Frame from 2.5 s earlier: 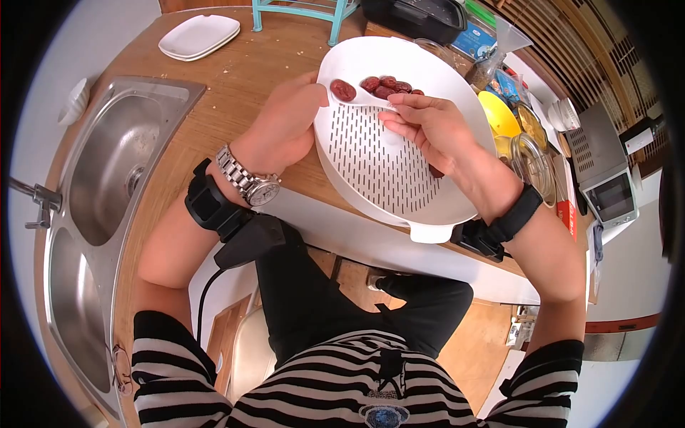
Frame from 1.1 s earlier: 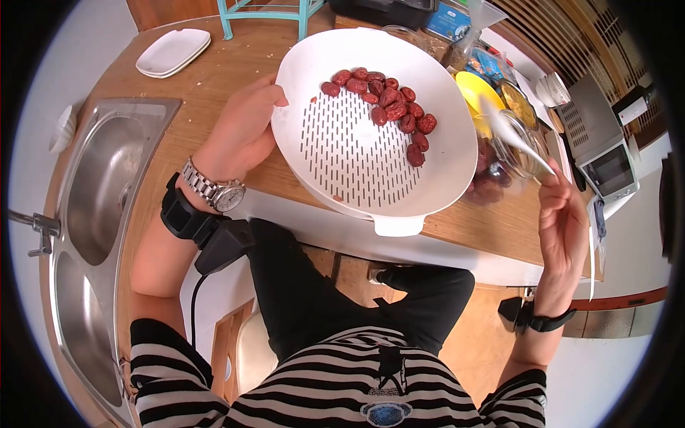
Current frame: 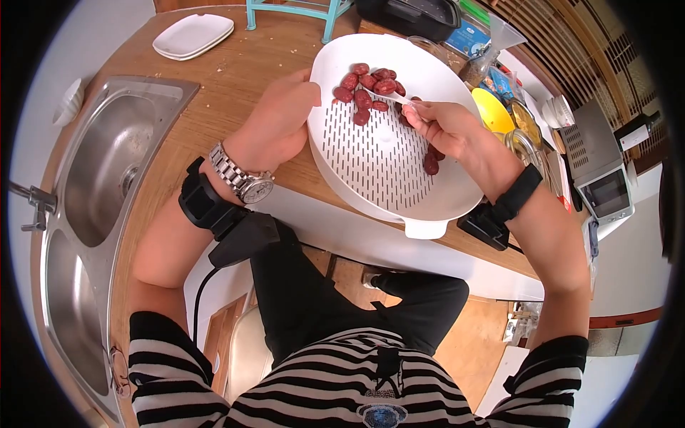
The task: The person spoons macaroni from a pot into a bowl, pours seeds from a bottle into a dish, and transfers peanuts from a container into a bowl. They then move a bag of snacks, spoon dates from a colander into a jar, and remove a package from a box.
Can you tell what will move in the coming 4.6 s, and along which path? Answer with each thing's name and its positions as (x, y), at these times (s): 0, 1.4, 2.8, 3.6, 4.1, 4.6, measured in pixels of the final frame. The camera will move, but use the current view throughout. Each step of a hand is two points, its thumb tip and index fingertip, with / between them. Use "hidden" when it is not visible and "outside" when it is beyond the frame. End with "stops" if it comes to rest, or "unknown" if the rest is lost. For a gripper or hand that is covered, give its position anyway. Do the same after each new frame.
white soup spoon: (395, 96) (549, 128) (367, 107) (522, 114) (565, 144) (407, 155)
bunch of red dates: (375, 91) (404, 112) (346, 116) (393, 128) (396, 130) (378, 125)
right hand: (417, 106)/(411, 103) (589, 167)/(577, 152) (387, 112)/(380, 114) (562, 155)/(545, 137) (591, 183)/(584, 166) (448, 143)/(438, 147)

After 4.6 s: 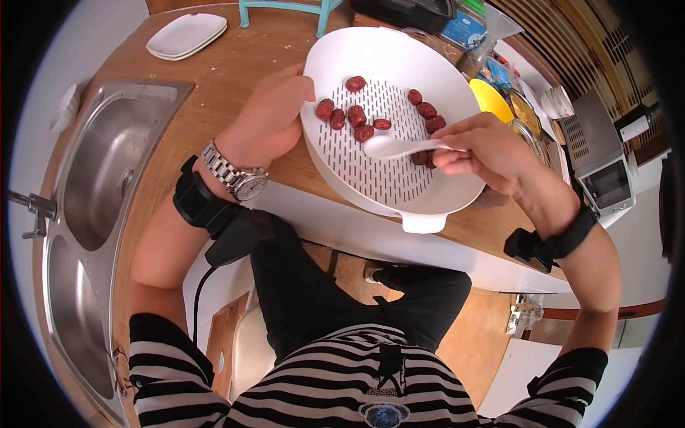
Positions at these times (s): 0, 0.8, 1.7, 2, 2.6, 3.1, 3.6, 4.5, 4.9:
white plastic colander: (391, 125) (389, 125) (397, 126) (395, 125) (396, 126) (396, 131) (397, 130) (389, 93) (384, 93)
white soup spoon: (405, 148) (364, 116) (554, 125) (429, 136) (385, 175) (446, 150) (564, 142) (498, 107) (461, 127)
bunch of red dates: (375, 118) (358, 111) (393, 121) (387, 122) (400, 123) (420, 125) (424, 131) (419, 112) (393, 154)
left hand: (317, 95)/(338, 70) (317, 92)/(341, 71) (319, 94)/(336, 71) (320, 92)/(338, 70) (322, 92)/(339, 68) (318, 92)/(337, 73) (316, 93)/(333, 72) (292, 60)/(312, 28) (288, 56)/(306, 21)
right hand: (447, 134)/(437, 139) (413, 119)/(397, 121) (594, 166)/(585, 147) (475, 139)/(462, 133) (430, 178)/(410, 174) (508, 168)/(489, 149) (595, 179)/(591, 162) (540, 156)/(535, 137) (498, 162)/(491, 138)

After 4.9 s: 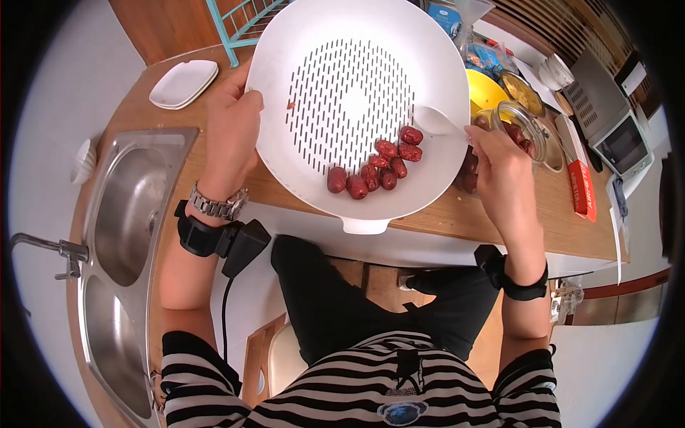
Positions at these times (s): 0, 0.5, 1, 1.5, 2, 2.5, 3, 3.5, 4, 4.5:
white plastic colander: (358, 109) (353, 110) (356, 112) (357, 116) (364, 119) (365, 120) (367, 120) (367, 126) stops
white soup spoon: (441, 124) (411, 167) (414, 168) (406, 197) (481, 140) (564, 130) (440, 164) (392, 201) (403, 213) (450, 164)
bunch of red dates: (378, 166) (361, 172) (359, 175) (354, 185) (369, 187) (372, 187) (373, 188) (345, 197) (349, 204) (360, 203)
left hand: (261, 97)/(271, 60) (259, 94)/(265, 53) (258, 95)/(265, 50) (260, 99)/(270, 53) (266, 102)/(276, 60) (264, 106)/(275, 66) (267, 103)/(276, 59) (267, 102)/(280, 56) (272, 108)/(286, 66) (271, 107)/(285, 66)
right hand: (487, 151)/(474, 128) (455, 173)/(447, 164) (457, 176)/(445, 170) (447, 199)/(434, 195) (542, 169)/(527, 150) (584, 174)/(585, 158) (485, 185)/(475, 170) (438, 205)/(423, 202) (460, 209)/(445, 205) (516, 175)/(499, 165)

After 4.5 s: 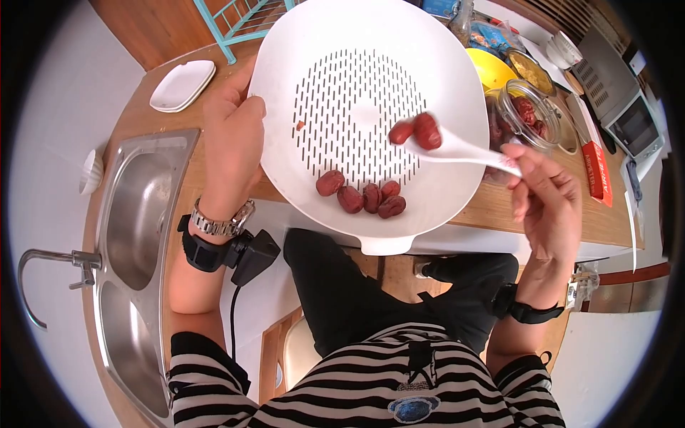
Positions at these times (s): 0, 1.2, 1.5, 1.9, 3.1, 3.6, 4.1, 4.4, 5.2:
white plastic colander: (367, 118) (372, 126) (373, 128) (374, 130) (377, 129) (373, 130) (370, 130) (370, 129) (377, 127)
white soup spoon: (457, 150) (423, 178) (403, 210) (383, 213) (570, 116) (481, 145) (397, 205) (373, 206) (574, 118)
bunch of red dates: (363, 196) (357, 204) (356, 206) (339, 202) (368, 200) (366, 199) (360, 205) (335, 200) (526, 123)
right hand: (529, 160)/(510, 149) (487, 193)/(473, 179) (463, 214)/(445, 208) (446, 216)/(428, 209) (598, 153)/(593, 136) (545, 184)/(540, 160) (453, 217)/(438, 212) (441, 211)/(422, 203) (603, 151)/(598, 134)

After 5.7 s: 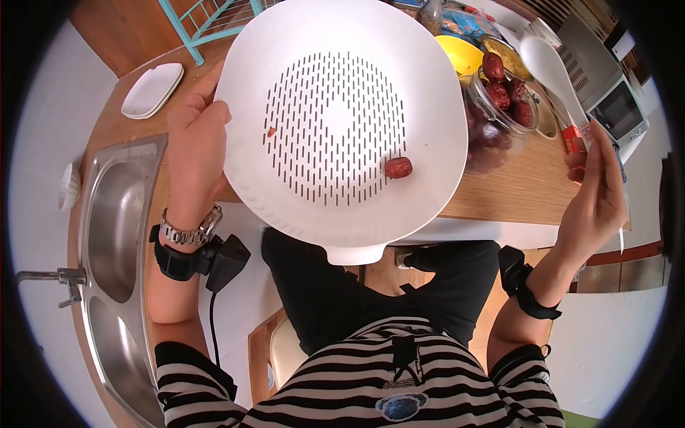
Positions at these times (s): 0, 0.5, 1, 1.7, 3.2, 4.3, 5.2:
white soup spoon: (555, 82) (425, 148) (353, 208) (563, 99) (556, 101) (540, 125) (549, 127)
left hand: (226, 111)/(238, 63) (224, 109)/(237, 58) (221, 108)/(238, 57) (230, 112)/(244, 69) (234, 114)/(250, 75) (255, 101)/(249, 75) (255, 100)/(252, 79)
right hand: (594, 146)/(591, 122) (488, 179)/(473, 156) (426, 207)/(407, 200) (609, 141)/(599, 120) (603, 161)/(600, 138) (557, 135)/(550, 133) (491, 127)/(511, 118)

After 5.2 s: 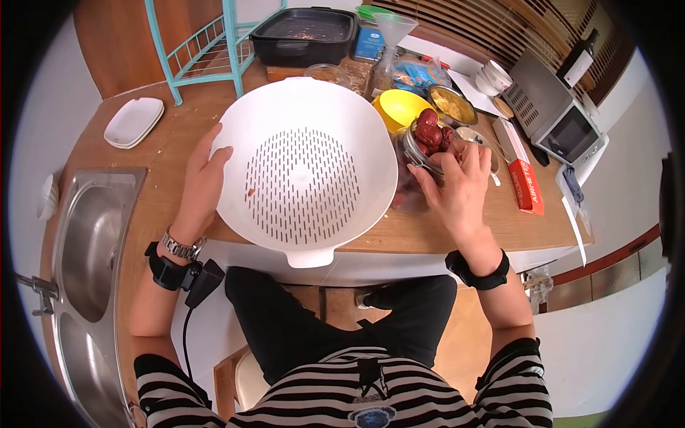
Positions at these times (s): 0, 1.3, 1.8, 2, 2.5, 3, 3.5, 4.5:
clear glass jar: (428, 163) (437, 172) (432, 172) (435, 171) (473, 152) (376, 122) (325, 139) (337, 123)
bunch of red dates: (431, 147) (437, 157) (432, 155) (436, 155) (474, 139) (371, 125) (317, 135) (318, 168)
left hand: (226, 149)/(224, 129) (477, 199)/(447, 143) (467, 191)/(435, 122) (467, 188)/(433, 123) (508, 167)/(461, 80) (398, 80)/(367, 49) (282, 94)/(301, 105) (297, 100)/(323, 127)
right hand: (422, 170)/(439, 161) (473, 130)/(437, 131) (472, 136)/(440, 129) (477, 145)/(445, 130) (531, 137)/(486, 100) (420, 40)/(370, 57) (347, 75)/(317, 106) (385, 63)/(359, 74)

